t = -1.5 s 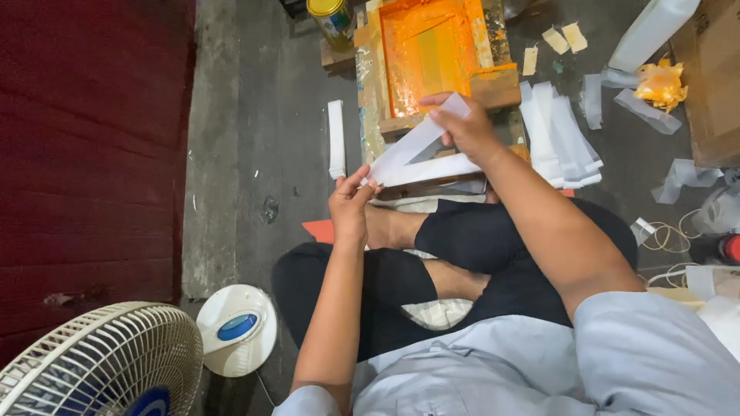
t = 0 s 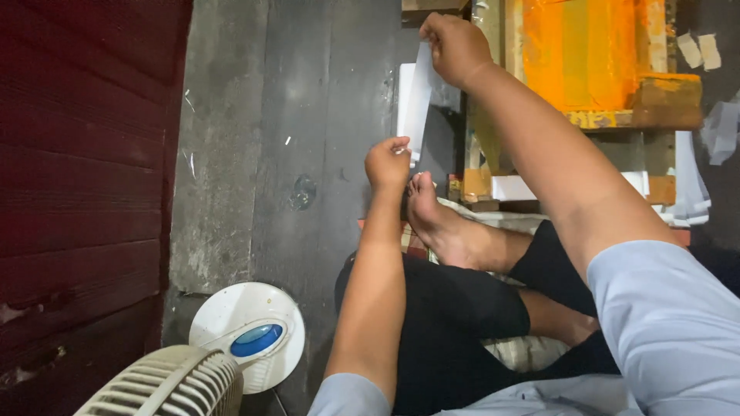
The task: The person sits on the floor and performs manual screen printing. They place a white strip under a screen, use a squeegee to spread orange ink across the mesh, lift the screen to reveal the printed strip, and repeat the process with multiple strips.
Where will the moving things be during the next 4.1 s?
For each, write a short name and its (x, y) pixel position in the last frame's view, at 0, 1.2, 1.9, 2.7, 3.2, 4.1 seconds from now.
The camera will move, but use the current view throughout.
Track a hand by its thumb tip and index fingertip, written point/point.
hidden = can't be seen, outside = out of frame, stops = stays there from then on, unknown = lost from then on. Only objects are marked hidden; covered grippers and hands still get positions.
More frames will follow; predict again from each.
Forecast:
translucent white strip: (421, 99) (410, 110) (409, 109) (410, 106) (416, 116) (416, 116)
left hand: (403, 153)/(407, 140) (401, 157)/(403, 139) (403, 154)/(400, 138) (425, 154)/(394, 128) (429, 144)/(393, 123) (566, 230)/(548, 170)
right hand: (441, 46)/(425, 37) (420, 71)/(406, 61) (422, 82)/(409, 51) (412, 128)/(392, 96) (604, 156)/(593, 131) (633, 205)/(627, 159)

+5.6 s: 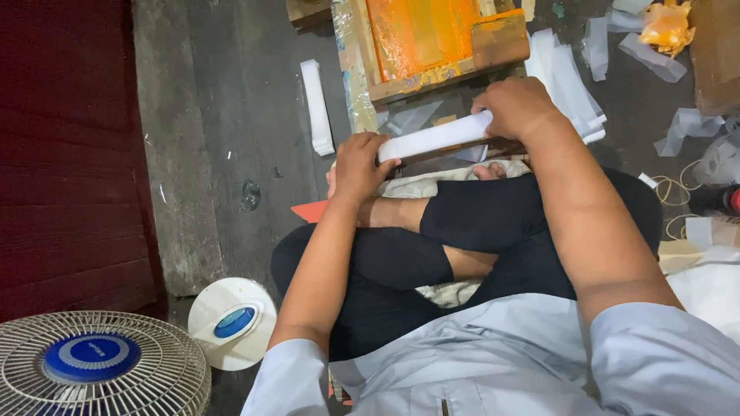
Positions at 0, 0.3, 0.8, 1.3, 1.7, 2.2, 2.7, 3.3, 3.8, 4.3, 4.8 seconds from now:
translucent white strip: (435, 136) (435, 136) (436, 133) (449, 102) (423, 88) (369, 106) (398, 105) (423, 116) (430, 117) (442, 102) (443, 102)
left hand: (394, 161)/(388, 137) (396, 159)/(387, 135) (399, 162)/(388, 131) (399, 153)/(368, 111) (397, 136)/(398, 131) (410, 140)/(407, 128) (408, 149)/(411, 126) (413, 157)/(412, 120) (413, 158)/(420, 132) (408, 141)/(424, 136) (408, 147)/(407, 130)
right hand: (490, 131)/(480, 114) (491, 132)/(477, 116) (491, 131)/(479, 109) (487, 113)/(482, 83) (448, 113)/(454, 79) (413, 143)/(415, 120) (418, 139)/(416, 132) (432, 100)/(437, 96) (452, 82)/(451, 75) (469, 62)/(465, 54) (484, 47)/(471, 37)

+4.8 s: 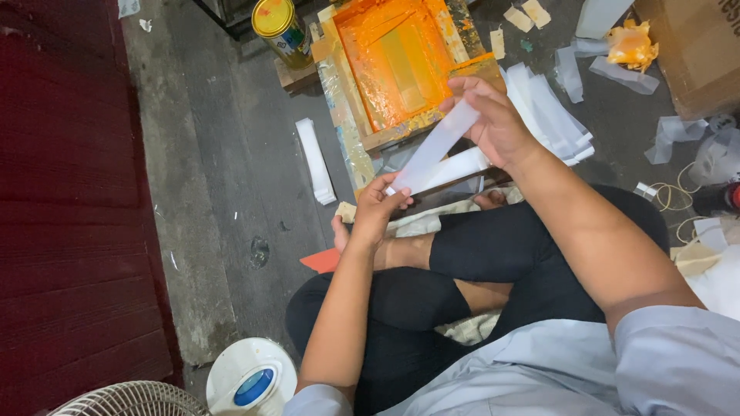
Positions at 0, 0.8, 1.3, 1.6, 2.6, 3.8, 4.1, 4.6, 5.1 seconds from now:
translucent white strip: (436, 147) (422, 141) (419, 141) (415, 140) (416, 142) (407, 171) (417, 175) (417, 140) (413, 105)
wooden printing screen with orange ink: (397, 64) (397, 64) (397, 64) (397, 64) (397, 64) (397, 64) (405, 51) (398, 30) (393, 23)
wooden squeegee: (476, 73) (476, 73) (476, 73) (476, 73) (476, 73) (474, 71) (473, 73) (474, 13) (475, 1)
left hand: (408, 190)/(405, 173) (375, 179)/(372, 167) (371, 177)/(367, 167) (363, 178)/(362, 171) (369, 180)/(366, 173) (399, 216)/(396, 200) (408, 218)/(405, 207) (415, 173)/(412, 160) (420, 135)/(405, 122)
right hand: (466, 94)/(452, 86) (457, 103)/(457, 88) (456, 105)/(458, 87) (457, 111)/(455, 93) (459, 111)/(461, 84) (453, 124)/(435, 81) (456, 114)/(437, 88) (444, 63)/(442, 55) (441, 48)/(440, 35)

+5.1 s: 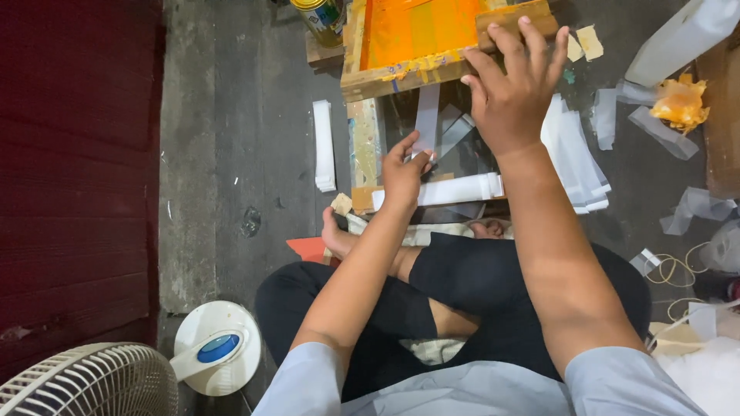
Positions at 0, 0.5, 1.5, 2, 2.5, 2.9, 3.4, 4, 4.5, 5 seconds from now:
wooden printing screen with orange ink: (421, 31) (422, 32) (425, 32) (425, 44) (426, 66) stops
wooden squeegee: (516, 25) (516, 23) (518, 24) (513, 39) (505, 99) (494, 109) (427, 44) (430, 81) (429, 116) (431, 53)
left hand: (429, 150)/(418, 132) (440, 141)/(427, 123) (438, 140)/(423, 119) (379, 184)/(373, 160) (409, 214)/(399, 179) (376, 175)/(373, 166) (350, 154)/(354, 151) (354, 151)/(357, 149) (350, 150)/(354, 149) (348, 151)/(353, 147)
right hand: (468, 67)/(468, 55) (469, 66)/(467, 57) (469, 68)/(469, 60) (464, 86)/(475, 56) (465, 140)/(465, 99) (463, 140)/(473, 94) (422, 46)/(412, 50) (421, 93)/(423, 88) (421, 126)/(429, 122) (419, 66)/(419, 56)

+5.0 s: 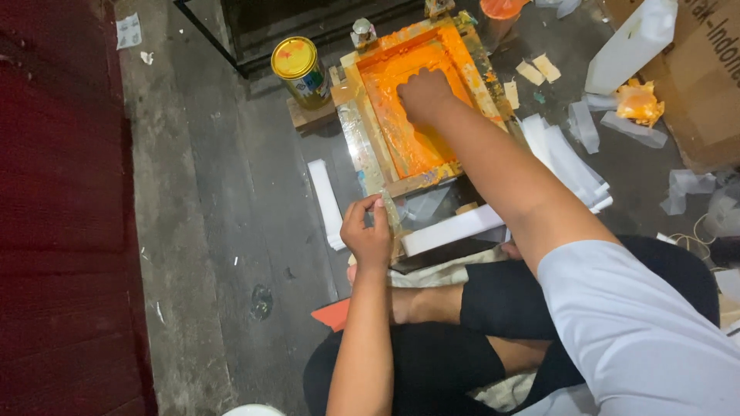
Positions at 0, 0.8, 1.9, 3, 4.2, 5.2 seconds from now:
wooden squeegee: (422, 98) (435, 139) (440, 156) (438, 157) (429, 144) (431, 120)
right hand: (413, 111)/(410, 103) (424, 152)/(430, 148) (448, 161)/(437, 163) (443, 163)/(437, 164) (434, 141)/(414, 148) (417, 127)/(429, 122)

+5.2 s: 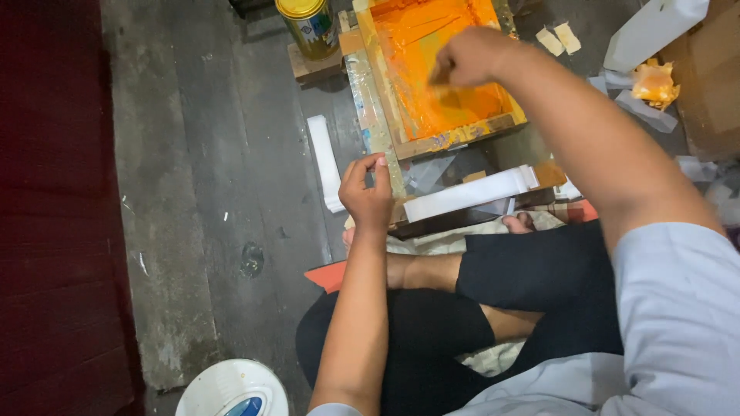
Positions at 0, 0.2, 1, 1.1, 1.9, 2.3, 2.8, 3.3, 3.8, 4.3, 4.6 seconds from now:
translucent white strip: hidden hidden hidden hidden hidden (461, 119) (444, 103) (453, 116) (471, 165) (453, 172) (446, 161)
wooden printing screen with orange ink: (436, 65) (436, 65) (436, 65) (436, 65) (442, 59) (454, 31) (454, 21) (455, 22) (458, 37) (448, 54) (445, 62)
wooden squeegee: (449, 76) (433, 46) (518, 106) (522, 106) (526, 89) (564, 27) (564, 10) (563, 15) (558, 44) (537, 78) (521, 98)
left hand: (378, 161)/(383, 156) (376, 160)/(380, 155) (410, 167)/(385, 139) (412, 168)/(388, 142) (412, 180)/(393, 151) (447, 166)/(446, 145) (453, 149)/(452, 123) (435, 171)/(449, 140) (415, 198)/(415, 182) (399, 197)/(399, 188) (397, 192)/(394, 188)
right hand: (434, 83)/(446, 79) (421, 48)/(431, 48) (526, 121)/(505, 92) (526, 120)/(509, 90) (499, 127)/(502, 100) (516, 72)/(529, 45) (519, 54)/(535, 23) (516, 61)/(535, 32) (509, 89)/(518, 55) (500, 128)/(494, 95) (493, 135)/(484, 106)

